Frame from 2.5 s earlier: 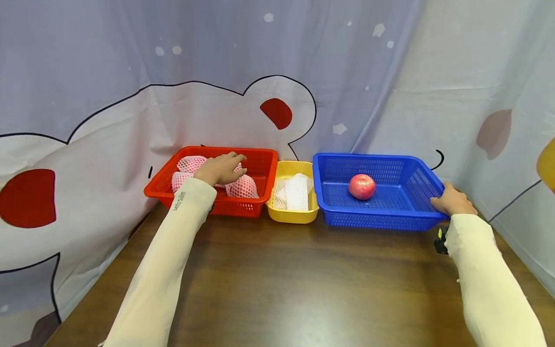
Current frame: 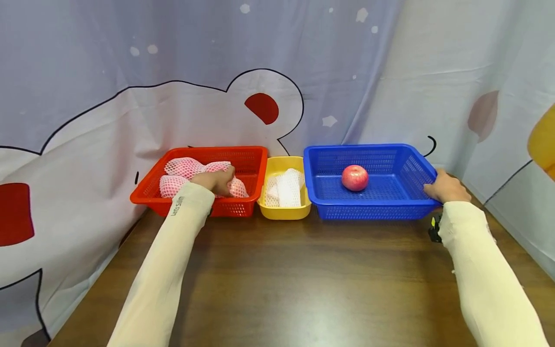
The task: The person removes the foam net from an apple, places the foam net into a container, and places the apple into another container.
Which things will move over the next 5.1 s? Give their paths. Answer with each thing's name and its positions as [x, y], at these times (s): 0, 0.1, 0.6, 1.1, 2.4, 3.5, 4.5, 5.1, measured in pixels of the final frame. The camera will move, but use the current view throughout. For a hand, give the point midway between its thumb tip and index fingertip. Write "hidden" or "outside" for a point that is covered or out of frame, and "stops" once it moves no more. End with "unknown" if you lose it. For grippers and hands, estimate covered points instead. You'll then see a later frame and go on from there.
red apple: [233, 189] [233, 189] [233, 189] [233, 189] [234, 190] [234, 181] [243, 174] [255, 180]
white foam net: [235, 189] [235, 189] [235, 189] [235, 189] [236, 190] [236, 181] [244, 174] [256, 180]
left hand: [236, 184] [236, 188] [235, 193] [238, 193] [243, 186] [243, 179] [252, 174] [261, 182]

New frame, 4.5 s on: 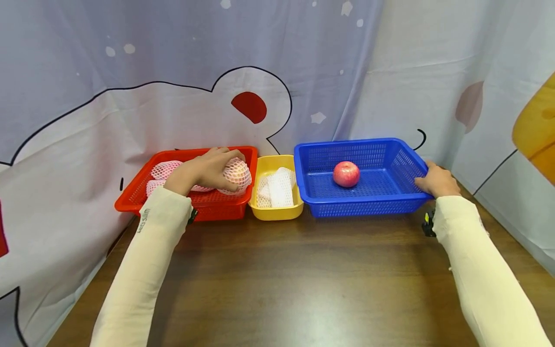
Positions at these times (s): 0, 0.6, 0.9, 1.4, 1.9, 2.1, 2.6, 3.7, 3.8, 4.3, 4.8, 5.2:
red apple: [232, 176] [245, 182] [249, 187] [263, 214] [275, 237] [276, 244] [274, 257] [277, 253] stops
white foam net: [234, 176] [245, 182] [251, 188] [265, 215] [277, 239] [277, 245] [273, 257] [277, 253] stops
left hand: [242, 176] [251, 184] [255, 189] [269, 213] [280, 235] [282, 240] [282, 245] [280, 244] [280, 244] [277, 242] [276, 241] [276, 238]

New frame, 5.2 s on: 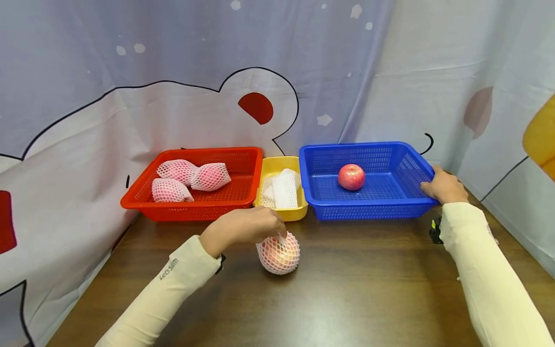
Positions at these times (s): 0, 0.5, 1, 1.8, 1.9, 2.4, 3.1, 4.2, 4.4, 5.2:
red apple: [280, 254] [290, 249] stops
white foam net: [279, 253] [291, 248] stops
left hand: [280, 239] [289, 231] [289, 236] [294, 234] [294, 234] [290, 237] [290, 234] [282, 242] [282, 238] [284, 247]

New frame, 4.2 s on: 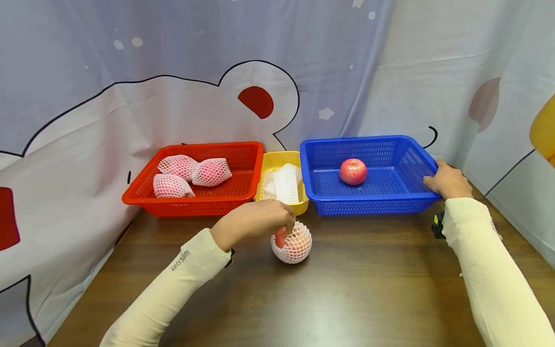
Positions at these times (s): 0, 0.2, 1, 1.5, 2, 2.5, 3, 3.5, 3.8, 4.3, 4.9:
red apple: [292, 243] [292, 243] [292, 243] [291, 243] [290, 240] [284, 230] [287, 237] [292, 245] [292, 246] [290, 242] [288, 242]
white foam net: [292, 243] [292, 243] [292, 243] [291, 242] [290, 239] [284, 230] [287, 236] [292, 243] [292, 244] [291, 241] [288, 241]
left hand: [282, 237] [282, 234] [284, 243] [284, 240] [284, 231] [289, 226] [296, 227] [297, 235] [292, 242] [286, 239] [287, 238]

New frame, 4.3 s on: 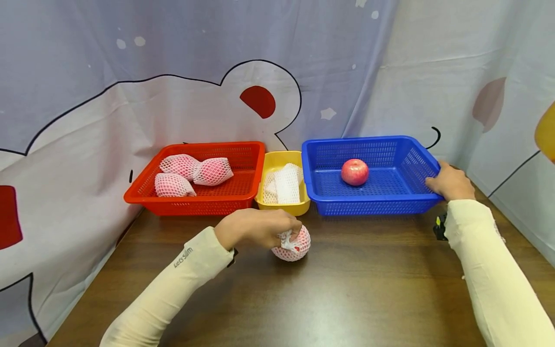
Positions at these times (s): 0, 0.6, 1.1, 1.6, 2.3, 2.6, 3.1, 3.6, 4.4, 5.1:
red apple: [291, 242] [289, 243] [288, 246] [283, 242] [282, 243] [283, 243] [286, 237] [284, 231] stops
white foam net: [291, 241] [289, 242] [289, 244] [285, 241] [285, 238] [286, 237] [292, 220] [290, 208] [284, 182] [287, 172]
left hand: [287, 239] [288, 238] [291, 240] [291, 238] [291, 231] [291, 227] [290, 212] [290, 194] [283, 174] [290, 169]

